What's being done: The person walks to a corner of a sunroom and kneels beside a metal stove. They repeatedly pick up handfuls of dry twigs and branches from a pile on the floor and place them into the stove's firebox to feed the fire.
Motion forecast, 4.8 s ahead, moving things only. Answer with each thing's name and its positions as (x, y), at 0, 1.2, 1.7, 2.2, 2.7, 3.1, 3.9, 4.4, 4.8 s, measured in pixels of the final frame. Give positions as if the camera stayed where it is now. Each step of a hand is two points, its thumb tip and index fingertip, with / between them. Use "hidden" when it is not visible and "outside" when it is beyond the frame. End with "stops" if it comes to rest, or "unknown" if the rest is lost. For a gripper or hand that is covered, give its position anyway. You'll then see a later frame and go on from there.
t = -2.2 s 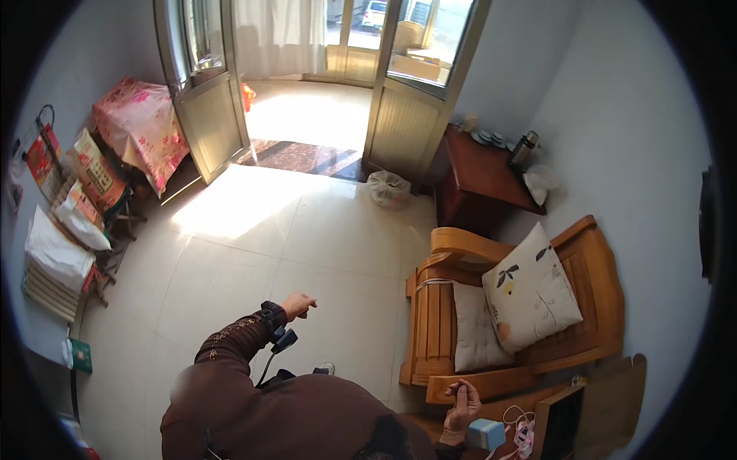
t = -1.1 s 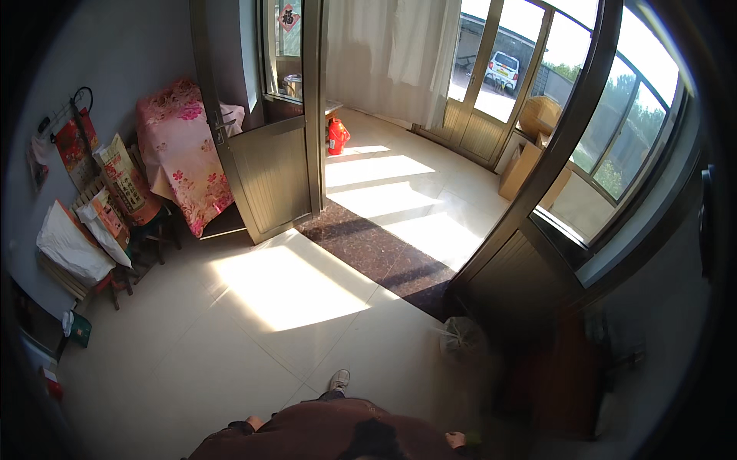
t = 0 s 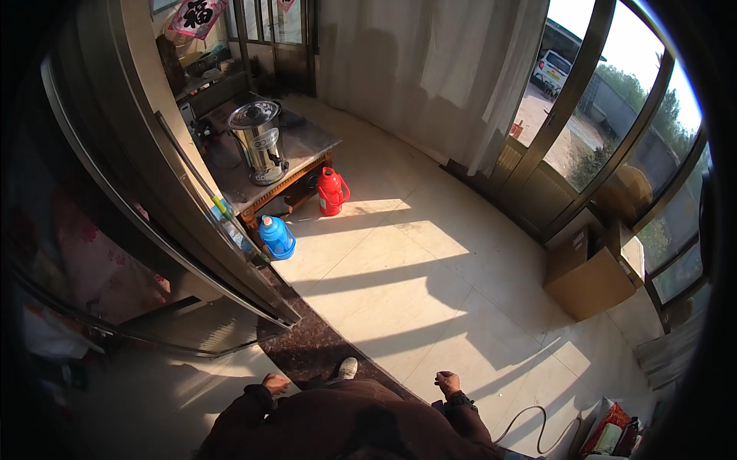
left hand: (289, 382)/(289, 384) (332, 132)/(332, 137) (324, 117)/(324, 120) (292, 90)/(294, 93) (284, 81)/(284, 83) (260, 71)/(261, 74) (230, 76)/(231, 77) (216, 69)/(217, 71) (212, 70)/(213, 71)
right hand: (437, 373)/(436, 374) (434, 158)/(436, 162) (378, 79)/(378, 82) (324, 52)/(324, 55) (309, 65)/(309, 67) (293, 61)/(294, 63) (265, 59)/(265, 61) (255, 59)/(256, 60) (244, 57)/(244, 59)

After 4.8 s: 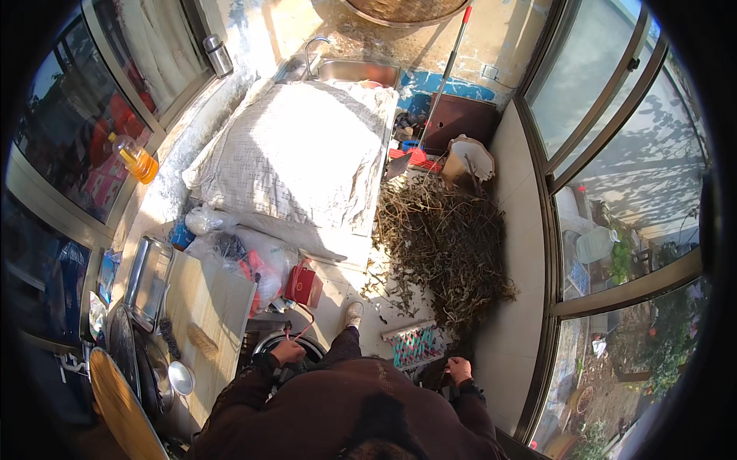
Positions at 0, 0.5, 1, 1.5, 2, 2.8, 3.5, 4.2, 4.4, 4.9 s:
left hand: (303, 351)/(304, 354) (328, 290)/(324, 297) (375, 309)/(373, 314) (400, 314)/(397, 315) (403, 351)/(406, 348) (408, 260)/(409, 258) (377, 226)/(376, 213) (374, 235)/(369, 223) (375, 237)/(365, 226) (374, 240)/(363, 227)
right hand: (449, 359)/(447, 359) (449, 329)/(448, 330) (474, 271)/(473, 274) (467, 234)/(466, 234) (454, 231)/(451, 229) (446, 227)/(443, 223) (398, 238)/(405, 214) (396, 211)/(407, 196) (398, 210)/(403, 203) (400, 202)/(405, 200)

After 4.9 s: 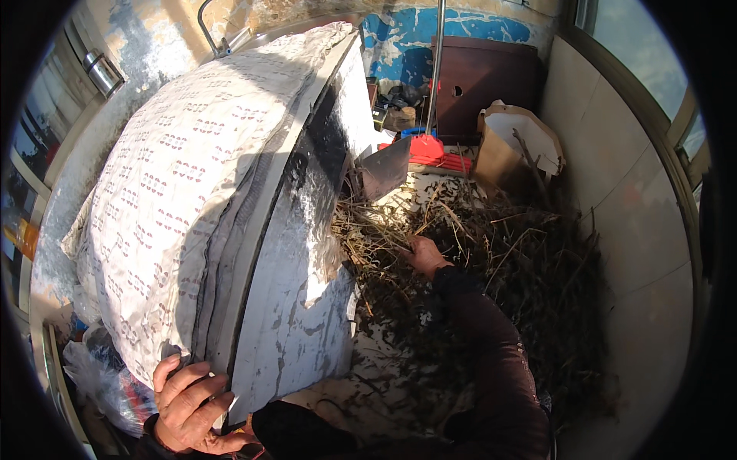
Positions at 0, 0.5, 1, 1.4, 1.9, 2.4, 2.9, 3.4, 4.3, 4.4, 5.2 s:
handful of dry twigs: (378, 232) (352, 221) (361, 232) (361, 232) (361, 243) (361, 243) (361, 243) (361, 243) hidden hidden hidden
long thin forked branch: hidden hidden hidden hidden hidden (572, 284) (581, 283) (654, 252) (636, 192) (633, 184) (578, 142)
left hand: (255, 439)/(221, 400) (252, 440)/(215, 402) (252, 434)/(218, 400) (249, 435)/(215, 400) (212, 416)/(201, 398) (215, 400)/(204, 387) (219, 398)/(206, 383) (225, 399)/(213, 389) (238, 414)/(217, 404) (239, 413)/(217, 403) (240, 410)/(220, 397)
right hand: (398, 250)/(407, 243) (358, 230)/(358, 225) (365, 273)/(368, 256) (357, 263)/(352, 248) (474, 258)/(475, 245) (563, 302)/(566, 293) (571, 288)/(569, 299) (653, 245)/(646, 248) (642, 186)/(628, 187) (635, 175)/(621, 178) (629, 144)/(615, 139)

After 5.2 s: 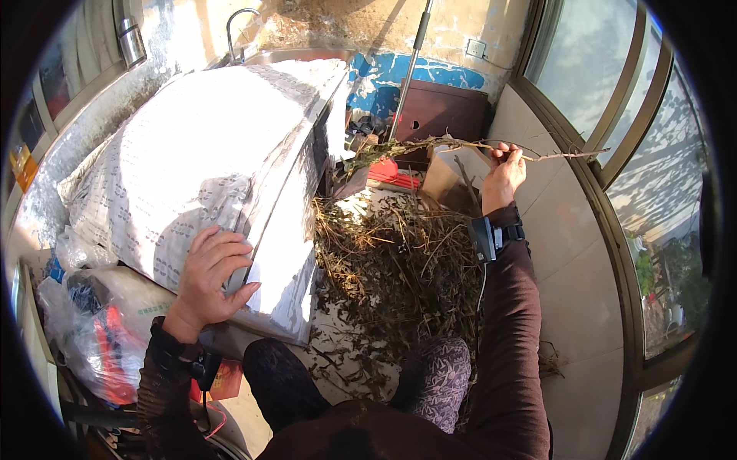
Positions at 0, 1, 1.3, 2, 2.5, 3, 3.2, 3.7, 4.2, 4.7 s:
long thin forked branch: (478, 146) (367, 214) (355, 214) (376, 238) stops
bunch of leafy dry branches: hidden hidden hidden (465, 280) (465, 280) (463, 260) (478, 257) (540, 214) (547, 211) (496, 269)
right hand: (520, 148)/(510, 146) (356, 212)/(352, 213) (331, 213)/(329, 222) (466, 321)/(476, 317) (468, 295)/(470, 294) (455, 283)/(460, 284) (474, 278)/(475, 284) (533, 212)/(542, 210) (550, 214)/(544, 215) (445, 287)/(439, 289)

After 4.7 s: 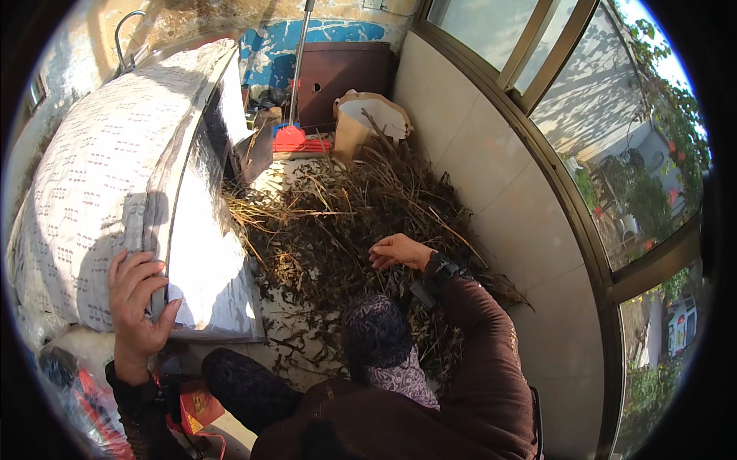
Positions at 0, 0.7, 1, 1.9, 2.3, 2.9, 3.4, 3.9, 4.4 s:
bunch of leafy dry branches: (426, 207) (426, 207) (427, 193) (331, 221) (304, 212) (293, 190) (281, 193) (275, 202) (273, 193)
right hand: (377, 243)/(373, 246) (445, 271)/(457, 254) (463, 242)/(473, 233) (404, 255)/(415, 257) (366, 236)/(380, 243) (352, 199)/(365, 205) (330, 205)/(343, 212) (320, 221)/(335, 228) (318, 206)/(333, 210)

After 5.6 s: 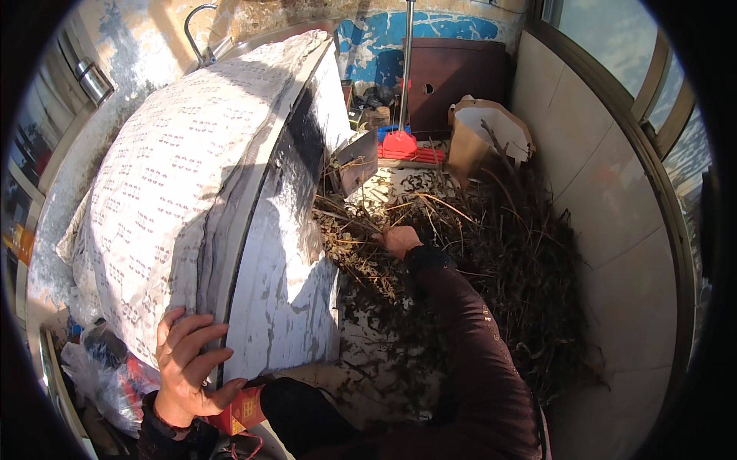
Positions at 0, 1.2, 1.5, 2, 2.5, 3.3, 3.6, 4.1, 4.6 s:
bunch of leafy dry branches: (349, 223) (332, 210) (329, 211) hidden hidden hidden (331, 209) (325, 213) (343, 214)
right hand: (376, 236)/(391, 239) (338, 234)/(325, 215) (336, 231)/(322, 215) (342, 151)/(332, 136) (337, 156)/(333, 146) (354, 178)/(354, 173) (349, 207)/(349, 200) (320, 234)/(316, 222) (359, 254)/(378, 214)

